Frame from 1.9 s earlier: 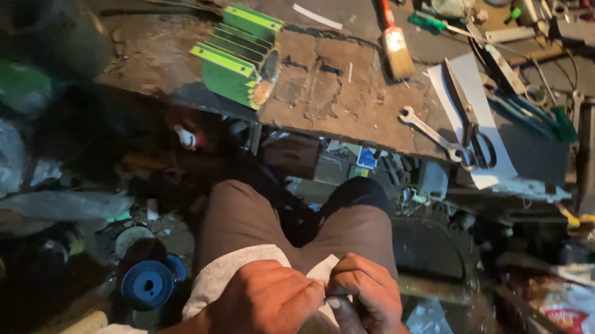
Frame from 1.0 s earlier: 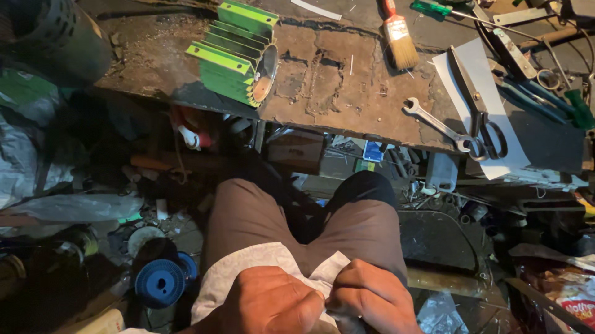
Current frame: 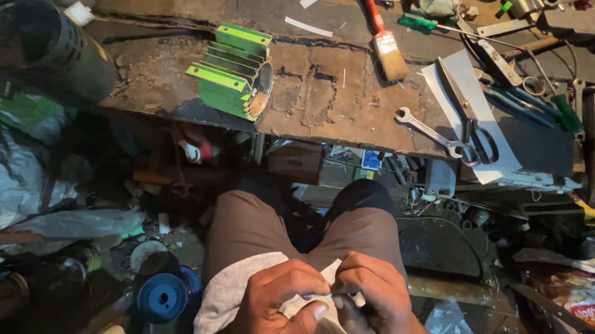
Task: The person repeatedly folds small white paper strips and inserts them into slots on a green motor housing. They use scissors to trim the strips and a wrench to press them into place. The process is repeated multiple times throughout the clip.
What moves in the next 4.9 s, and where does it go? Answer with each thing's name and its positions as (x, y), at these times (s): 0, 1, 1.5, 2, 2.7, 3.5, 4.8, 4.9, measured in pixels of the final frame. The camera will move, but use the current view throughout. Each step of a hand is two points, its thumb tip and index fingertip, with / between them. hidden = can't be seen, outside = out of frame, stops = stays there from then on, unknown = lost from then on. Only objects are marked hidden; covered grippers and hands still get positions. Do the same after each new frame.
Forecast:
small white paper strip: (325, 297) (333, 257) (318, 262) (317, 261) (316, 274) hidden (323, 294) (326, 295)
left hand: (319, 307)/(319, 292) (327, 266)/(323, 255) (310, 265)/(309, 257) (312, 266)/(308, 261) (312, 277)/(306, 273) (316, 320)/(312, 305) (314, 314)/(305, 300) (313, 311)/(304, 298)
right hand: (335, 297)/(341, 288) (346, 257)/(347, 252) (326, 267)/(326, 255) (327, 264)/(326, 258) (324, 279)/(324, 273) (325, 316)/(335, 308) (342, 313)/(342, 300) (343, 308)/(345, 299)

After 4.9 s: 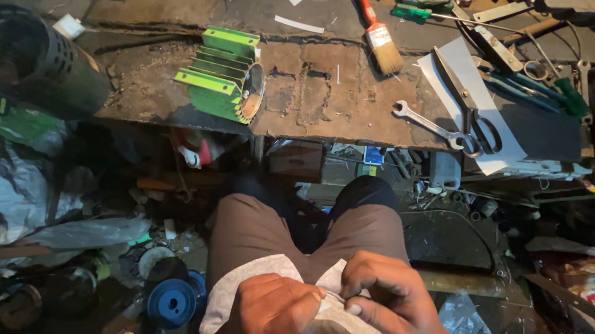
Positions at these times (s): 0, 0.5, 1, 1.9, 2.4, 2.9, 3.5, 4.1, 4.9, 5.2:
silver open-ended wrench: (429, 124) (429, 124) (420, 129) (406, 137) (406, 159) (403, 159) (404, 160) (403, 160) (410, 157) (410, 158)
small white paper strip: (330, 296) (321, 295) (331, 285) (363, 171) (376, 128) (378, 130) (380, 127) (379, 127) hidden hidden
left hand: (318, 312)/(308, 300) (321, 306)/(319, 290) (321, 286)/(321, 282) (375, 141)/(373, 141) (377, 158)/(381, 132) (378, 163)/(384, 135) (373, 164)/(380, 132) (375, 158)/(381, 131) (382, 127)/(383, 121) (383, 115)/(378, 104)
right hand: (348, 308)/(350, 299) (330, 302)/(341, 284) (333, 290)/(339, 286) (400, 124)/(400, 110) (395, 129)/(406, 125) (394, 131)/(402, 128) (393, 134)/(404, 131) (393, 132)/(404, 131) (396, 113)/(406, 124) (395, 114)/(405, 123)

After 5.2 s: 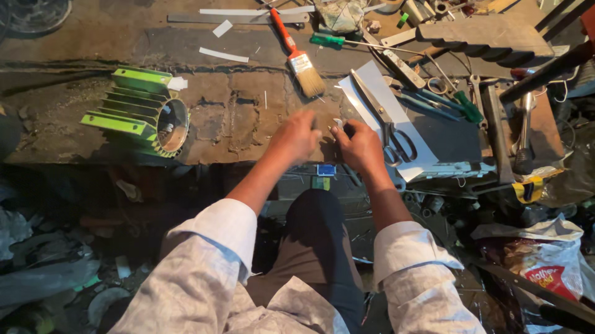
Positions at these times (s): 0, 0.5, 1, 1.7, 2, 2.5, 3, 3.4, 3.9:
left hand: (321, 131)/(315, 120) (306, 130)/(301, 121) (308, 145)/(305, 137) (324, 167)/(317, 140) (325, 173)/(319, 141) (325, 178)/(320, 143) (322, 176)/(318, 138) (320, 174)/(317, 138) (320, 165)/(315, 138)
right hand: (333, 128)/(344, 136) (333, 128)/(345, 136) (333, 129)/(343, 134) (333, 131)/(344, 137) (325, 140)/(334, 131) (328, 136)/(337, 133) (328, 135)/(337, 132) (327, 141)/(335, 137) (323, 133)/(335, 130)

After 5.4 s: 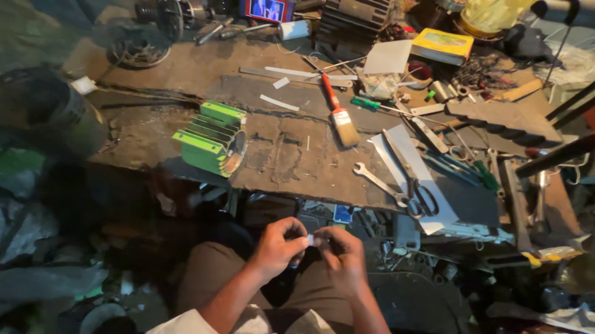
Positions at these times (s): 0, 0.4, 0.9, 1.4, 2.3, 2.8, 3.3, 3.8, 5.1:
small white paper strip: (311, 240) (280, 249) (266, 232) (245, 155) hidden hidden hidden hidden (243, 162)
left hand: (310, 239)/(306, 240) (276, 250)/(274, 250) (250, 209)/(246, 203) (249, 123)/(235, 108) (252, 126)/(236, 114) (254, 126)/(238, 111) (252, 126)/(236, 113) stops
right hand: (320, 244)/(317, 238) (283, 261)/(282, 245) (272, 239)/(270, 227) (248, 163)/(248, 156) (246, 164)/(245, 158) (245, 170)/(242, 164) (241, 166)/(238, 154) (246, 166)/(246, 159) (245, 159)/(251, 156)

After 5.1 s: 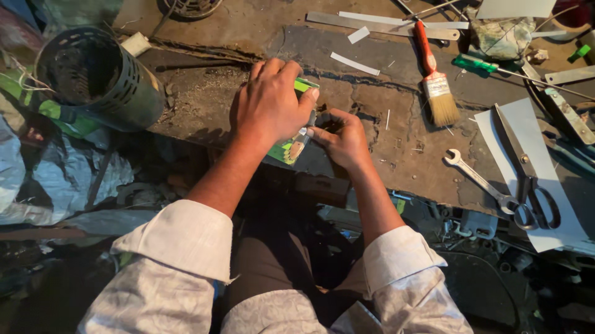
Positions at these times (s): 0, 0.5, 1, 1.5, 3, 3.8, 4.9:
green finned motor housing: (281, 122) (278, 123) (277, 122) (274, 120) (269, 120) (283, 125) (283, 118)
left hand: (314, 93)/(296, 74) (311, 92)/(293, 72) (309, 94)/(292, 74) (306, 93)/(289, 74) (243, 94)/(236, 108) (256, 103)/(245, 118) (256, 99)/(245, 108)
right hand: (306, 129)/(312, 125) (302, 131)/(309, 125) (299, 132)/(308, 125) (290, 129)/(305, 118) (313, 117)/(311, 119) (307, 85)/(308, 80) (424, 100)/(422, 97)

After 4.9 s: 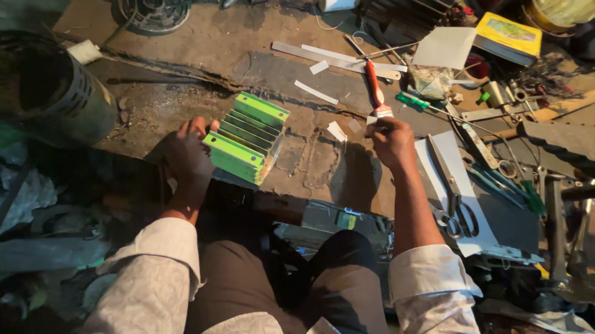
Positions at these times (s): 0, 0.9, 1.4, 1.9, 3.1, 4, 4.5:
small white paper strip: (372, 120) (321, 241) (301, 266) (301, 288) (308, 332) outside outside
left hand: (217, 118)/(204, 126) (297, 255)/(296, 241) (292, 270)/(295, 269) (298, 298)/(296, 291) outside/(304, 333) outside outside
right hand: (371, 126)/(369, 124) (328, 243)/(327, 239) (314, 285)/(332, 240) (315, 299)/(310, 283) outside/(309, 331) outside outside

